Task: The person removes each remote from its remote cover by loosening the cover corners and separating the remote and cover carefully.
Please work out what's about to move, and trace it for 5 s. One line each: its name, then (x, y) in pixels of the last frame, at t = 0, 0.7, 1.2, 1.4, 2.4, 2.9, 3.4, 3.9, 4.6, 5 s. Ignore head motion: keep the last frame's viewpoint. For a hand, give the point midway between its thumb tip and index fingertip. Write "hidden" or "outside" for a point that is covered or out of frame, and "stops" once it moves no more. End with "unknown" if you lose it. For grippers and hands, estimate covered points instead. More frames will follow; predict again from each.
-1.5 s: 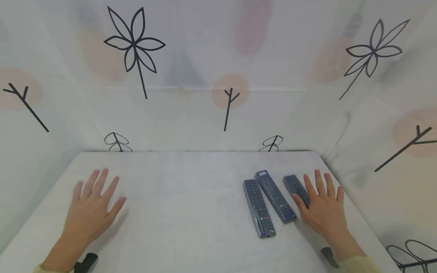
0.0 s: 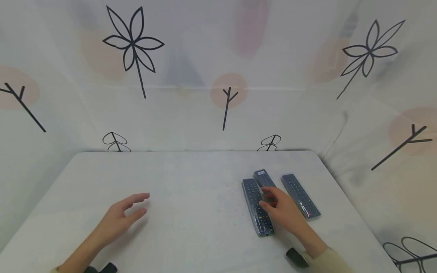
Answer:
black remote control: (257, 207) (256, 205) (254, 204) (254, 204) (243, 203) (236, 207) (227, 212) (221, 212) (212, 218) (211, 218)
translucent bluish remote cover: (257, 207) (256, 205) (254, 204) (254, 204) (242, 202) (234, 206) (225, 211) (219, 211) (212, 218) (211, 218)
left hand: (154, 202) (167, 208) (173, 212) (176, 213) (177, 205) (188, 203) (202, 200) (206, 203) stops
right hand: (268, 197) (258, 199) (256, 201) (258, 199) (247, 203) (239, 209) (230, 214) (225, 215) (214, 219) (210, 218)

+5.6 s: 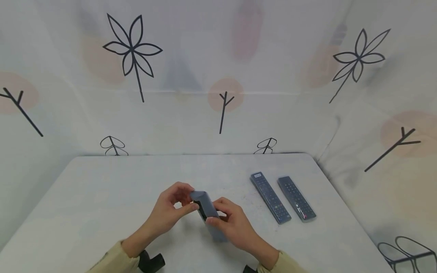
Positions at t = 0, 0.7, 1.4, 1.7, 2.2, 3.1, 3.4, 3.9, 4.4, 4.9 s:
black remote control: (210, 216) (207, 205) (207, 200) stops
translucent bluish remote cover: (210, 216) (207, 207) (206, 201) (207, 202) stops
left hand: (201, 199) (209, 191) (212, 186) stops
right hand: (210, 213) (213, 200) (214, 196) (215, 193) (216, 184) (216, 186) (215, 185) (216, 184) (217, 184) (221, 185)

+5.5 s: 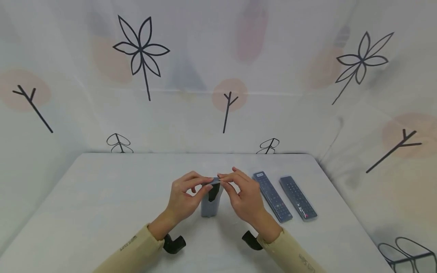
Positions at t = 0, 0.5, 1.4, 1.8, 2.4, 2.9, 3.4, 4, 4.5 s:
right hand: (226, 182) (227, 182) (228, 180) (227, 179) (226, 178) (225, 183) (224, 181) (222, 182) (217, 187)

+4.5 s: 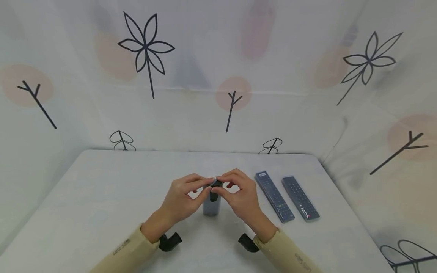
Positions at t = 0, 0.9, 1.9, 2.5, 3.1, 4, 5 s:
left hand: (218, 187) (216, 187) (214, 181) (214, 180) (214, 178) (214, 179) (212, 183)

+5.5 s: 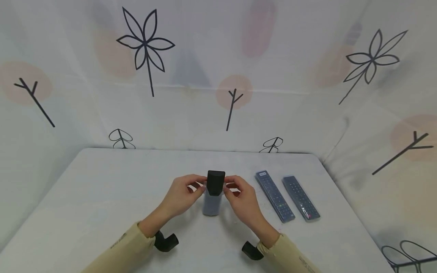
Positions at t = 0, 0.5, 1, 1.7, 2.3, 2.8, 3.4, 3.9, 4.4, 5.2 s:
translucent bluish remote cover: (212, 202) (211, 201) (211, 203) (211, 205) (211, 205) (212, 208) stops
left hand: (213, 185) (210, 184) (209, 188) (209, 191) (208, 194) (209, 199) (208, 203) stops
right hand: (229, 185) (229, 186) (229, 189) (229, 191) (228, 194) (228, 199) (228, 204) (227, 207) stops

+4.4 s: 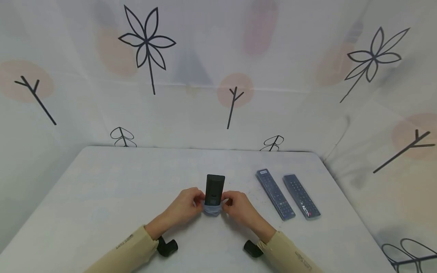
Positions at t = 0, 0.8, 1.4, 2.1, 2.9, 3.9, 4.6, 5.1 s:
right hand: (227, 206) (227, 205) (227, 205) (227, 203) (229, 194) (227, 175) stops

